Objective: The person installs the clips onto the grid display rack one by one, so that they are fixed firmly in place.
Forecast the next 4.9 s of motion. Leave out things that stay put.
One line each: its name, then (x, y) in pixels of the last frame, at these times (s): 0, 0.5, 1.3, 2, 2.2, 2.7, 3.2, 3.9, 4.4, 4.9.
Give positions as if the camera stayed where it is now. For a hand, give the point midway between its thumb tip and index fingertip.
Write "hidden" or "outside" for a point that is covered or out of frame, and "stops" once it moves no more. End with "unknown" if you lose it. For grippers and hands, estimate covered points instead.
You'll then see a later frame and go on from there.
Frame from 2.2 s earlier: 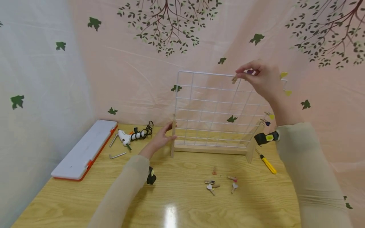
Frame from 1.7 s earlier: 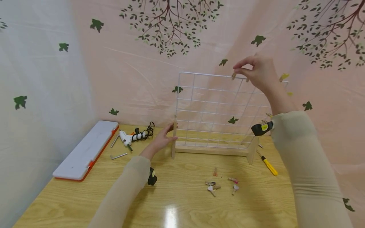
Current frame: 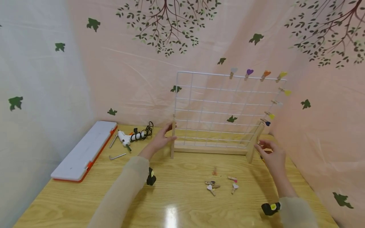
navy heart clip: (210, 182) (210, 182) (210, 182) (210, 182) (210, 182) (212, 182) (205, 181) (186, 158) (195, 101) (211, 71)
left hand: (178, 129) (178, 129) (175, 131) (204, 168) (210, 176) (214, 183) (206, 180) (190, 157) (197, 98) (213, 66)
right hand: (257, 143) (254, 142) (255, 140) (255, 141) (255, 141) (255, 139) (257, 131) (254, 133) stops

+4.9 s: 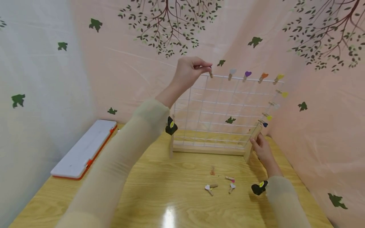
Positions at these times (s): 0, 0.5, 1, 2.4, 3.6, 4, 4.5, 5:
white heart clip: (208, 189) (208, 189) (208, 189) (208, 192) (200, 111) (196, 74) (199, 71) (199, 71)
left hand: (213, 67) (214, 63) (212, 70) (210, 191) (202, 108) (199, 67) (201, 64) (203, 67)

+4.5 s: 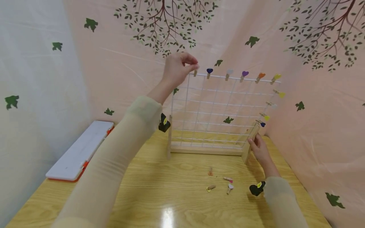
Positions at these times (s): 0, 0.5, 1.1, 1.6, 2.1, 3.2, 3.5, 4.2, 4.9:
yellow heart clip: (211, 188) (211, 188) (211, 188) (211, 188) (209, 187) (195, 141) (188, 110) (182, 67) (184, 71)
left hand: (198, 64) (200, 67) (213, 135) (214, 181) (210, 192) (196, 138) (189, 107) (183, 60) (186, 64)

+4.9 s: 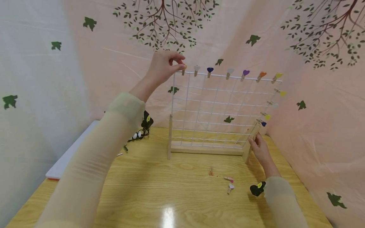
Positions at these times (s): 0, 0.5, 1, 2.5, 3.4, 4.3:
orange heart clip: (211, 172) (211, 172) (211, 172) (198, 150) (168, 90) (171, 80)
left hand: (186, 63) (204, 100) (213, 155) (201, 149) (164, 89) (169, 78)

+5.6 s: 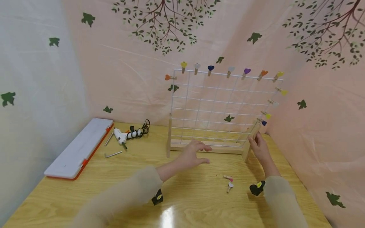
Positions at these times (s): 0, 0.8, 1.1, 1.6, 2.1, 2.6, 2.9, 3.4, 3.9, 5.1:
pink heart clip: (229, 178) (229, 178) (228, 177) (216, 163) (195, 145) (169, 122) (163, 107) (166, 92) (169, 91) (170, 91)
left hand: (212, 156) (230, 178) (231, 177) (219, 165) (200, 147) (170, 123) (162, 105) (164, 90) (167, 89) (192, 122)

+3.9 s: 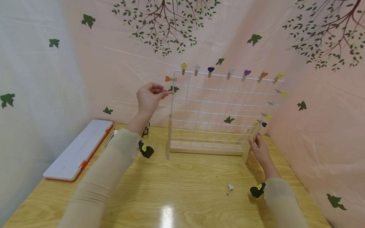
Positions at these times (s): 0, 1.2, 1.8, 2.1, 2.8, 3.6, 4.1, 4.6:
white heart clip: (230, 189) (230, 189) (230, 189) (230, 189) (228, 188) (202, 164) (180, 139) (163, 115)
left hand: (167, 90) (192, 123) (223, 171) (231, 182) (229, 190) (204, 162) (178, 136) (160, 114)

